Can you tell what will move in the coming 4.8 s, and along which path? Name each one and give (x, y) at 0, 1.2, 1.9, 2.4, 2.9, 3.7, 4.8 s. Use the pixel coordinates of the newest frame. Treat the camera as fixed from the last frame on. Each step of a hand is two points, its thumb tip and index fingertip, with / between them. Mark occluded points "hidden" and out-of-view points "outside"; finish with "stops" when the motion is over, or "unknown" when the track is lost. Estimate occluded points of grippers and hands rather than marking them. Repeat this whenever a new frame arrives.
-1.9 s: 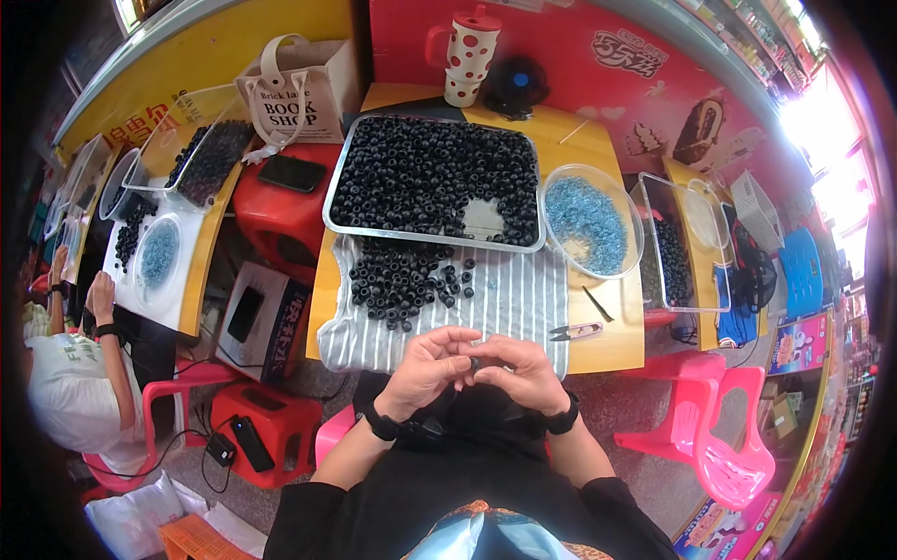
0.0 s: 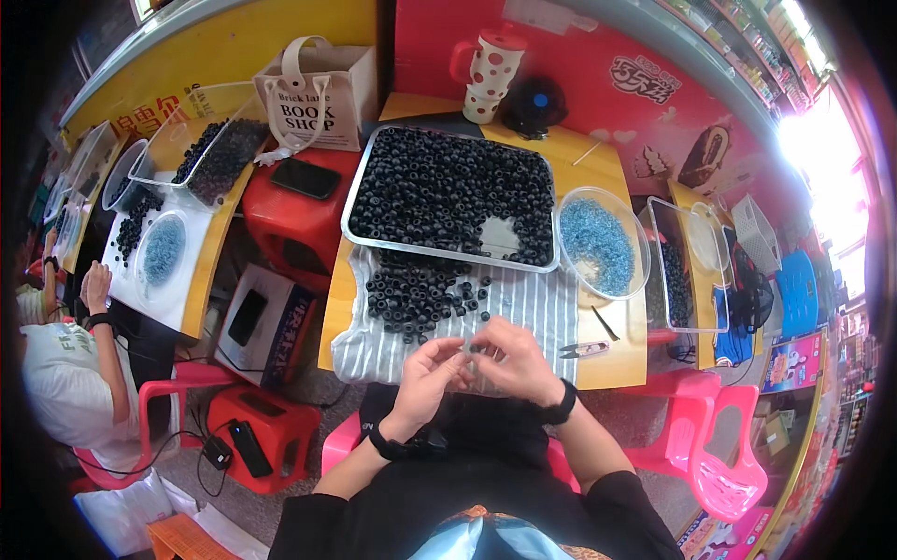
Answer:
left hand: (462, 358)/(469, 348) (471, 354)/(475, 343) (462, 352)/(471, 343) (464, 356)/(472, 348) (470, 376)/(479, 370) (468, 360)/(480, 350) (474, 368)/(485, 357)
right hand: (478, 351)/(477, 340) (506, 341)/(504, 341) (514, 328)/(516, 323) (485, 364)/(488, 363) (479, 382)/(489, 383) (497, 359)/(502, 354) (482, 375)/(491, 374)

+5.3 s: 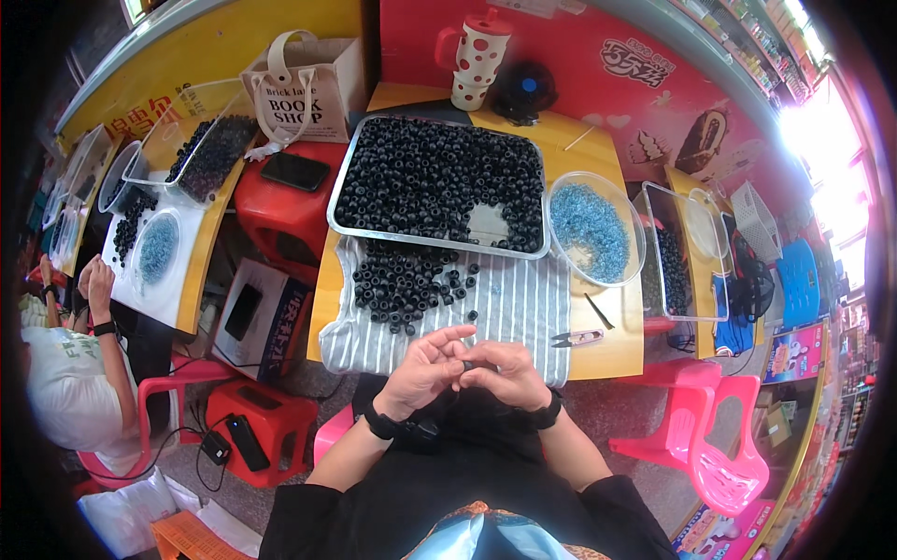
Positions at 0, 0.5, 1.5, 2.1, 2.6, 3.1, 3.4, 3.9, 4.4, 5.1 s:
small black ring bead: (472, 315) (472, 315) (472, 315) (472, 315) (472, 315) (472, 315) (472, 315) (472, 315) (472, 315) (487, 332)
left hand: (460, 362)/(473, 328) (459, 357)/(475, 334) (462, 343)/(473, 335) (474, 329)/(479, 320) (497, 349)/(503, 342) (494, 354)/(499, 350) (492, 347)/(495, 359) (489, 327)/(498, 325) (500, 352)/(499, 352) (480, 337)/(484, 322)
right hand: (464, 378)/(463, 362) (557, 331)/(562, 322) (482, 357)/(478, 347) (500, 293)/(505, 284) (503, 352)/(505, 350) (508, 356)/(506, 353) (512, 357)/(512, 354) (520, 345)/(521, 341) (512, 359)/(512, 357) (518, 355)/(516, 352)

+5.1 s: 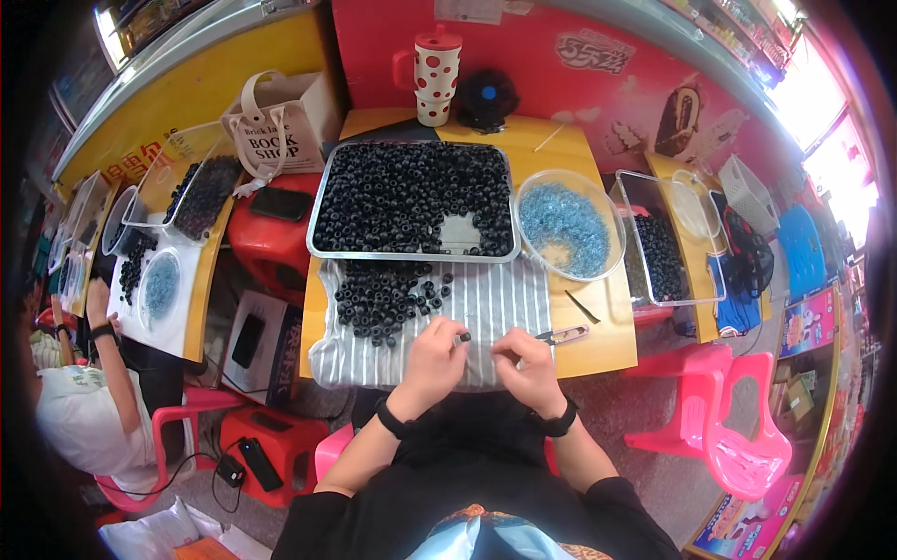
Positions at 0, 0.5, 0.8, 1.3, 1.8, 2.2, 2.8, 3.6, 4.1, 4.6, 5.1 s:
small black ring bead: (464, 337) (466, 362) (464, 364) (458, 358) (452, 353) stops
left hand: (462, 344)/(464, 329) (464, 368)/(468, 357) (461, 372)/(466, 359) (458, 372)/(463, 363) (449, 363)/(455, 352) (449, 360)/(455, 351) (445, 356)/(454, 343) (444, 356)/(456, 346) (437, 353)/(446, 336) stops
right hand: (500, 357)/(497, 354) (482, 365)/(479, 363) (478, 365)/(474, 363) (467, 364)/(467, 362) (461, 243)/(455, 238) (459, 240)/(459, 235) (461, 358)/(462, 354) (459, 363)/(461, 357) stops

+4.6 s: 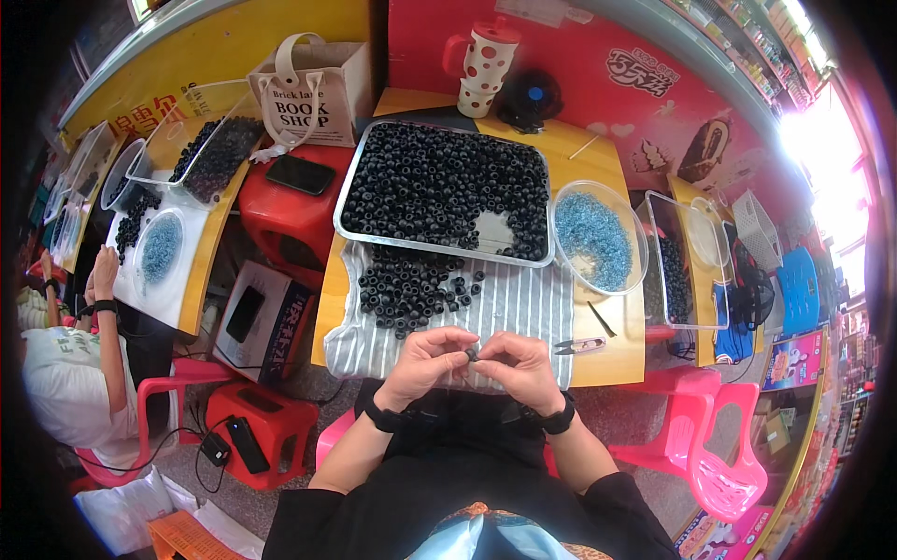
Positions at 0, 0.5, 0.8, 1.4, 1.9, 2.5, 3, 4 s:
small black ring bead: hidden hidden hidden hidden hidden (471, 297) (469, 348) (459, 338)
left hand: (464, 356)/(474, 339) (465, 357)/(474, 335) (465, 360)/(474, 332) (460, 366)/(474, 332) (470, 362)/(481, 357) (471, 358)/(480, 357) (459, 350)/(473, 334) (448, 336)/(460, 330)
right hand: (477, 367)/(482, 362) (478, 366)/(484, 363) (476, 368)/(476, 356) (465, 374)/(465, 366) (666, 285)/(673, 272) (476, 302)/(481, 300) (473, 357)/(473, 343) (486, 325)/(487, 321)

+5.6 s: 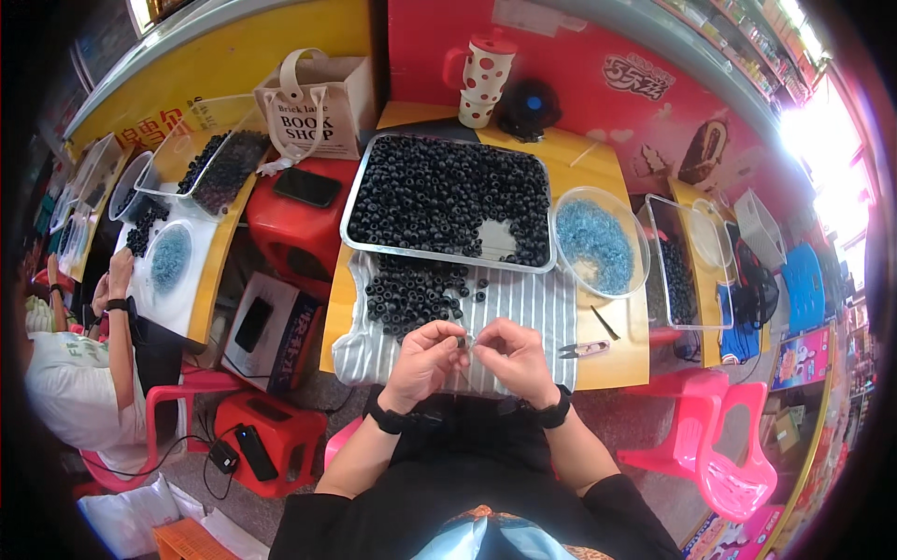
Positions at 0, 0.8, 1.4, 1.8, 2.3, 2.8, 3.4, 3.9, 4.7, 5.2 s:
small black ring bead: (461, 342) (466, 353) (467, 353) (465, 348) (463, 344) (466, 345) (466, 351) (461, 363) hidden hidden
left hand: (450, 338)/(460, 333) (457, 353)/(467, 344) (456, 353)/(467, 346) (454, 345)/(465, 337) (451, 342)/(461, 334) (456, 347)/(462, 336) (460, 349)/(467, 327) (456, 356)/(468, 331) stops
right hand: (477, 346)/(480, 344) (500, 256)/(503, 255) (484, 241)/(482, 238) (508, 249)/(503, 248) (479, 343)/(479, 342) (478, 347)/(477, 344) (473, 353)/(468, 344) (466, 373)/(458, 359) (468, 375)/(458, 355) (464, 377)/(456, 364)

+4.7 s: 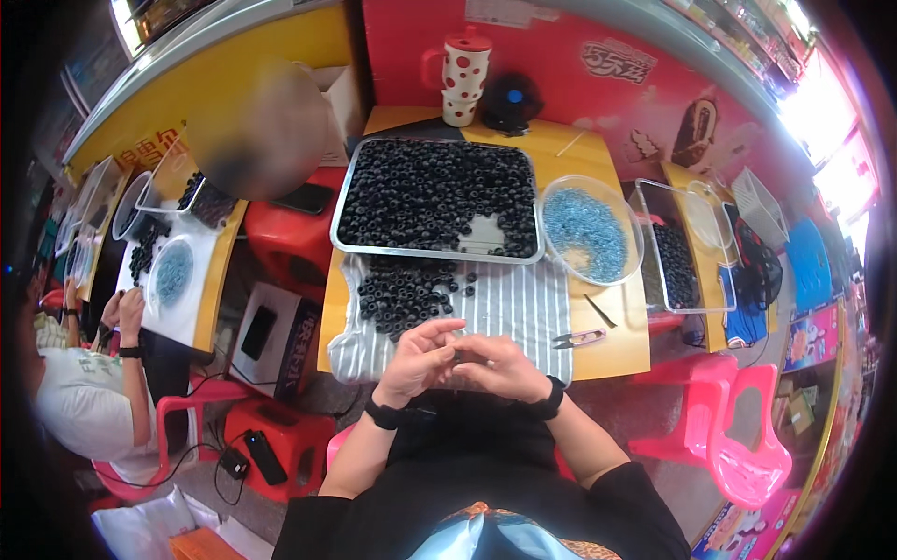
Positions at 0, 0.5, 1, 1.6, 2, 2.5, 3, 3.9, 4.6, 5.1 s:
left hand: (452, 349)/(462, 322) (452, 352)/(466, 327) (446, 339)/(456, 327) (447, 338)/(457, 332) (449, 339)/(459, 333) (453, 344)/(457, 316) (449, 350)/(455, 325) (451, 348)/(463, 346) (448, 340)/(454, 328) (451, 341)/(461, 330)
right hand: (460, 368)/(449, 349) (457, 371)/(448, 358) (457, 355)/(466, 349) (458, 356)/(473, 357) (456, 352)/(470, 353) (458, 363)/(453, 336) (453, 367)/(447, 349) (607, 285)/(610, 268) (467, 320)/(465, 311) (480, 273)/(478, 264)

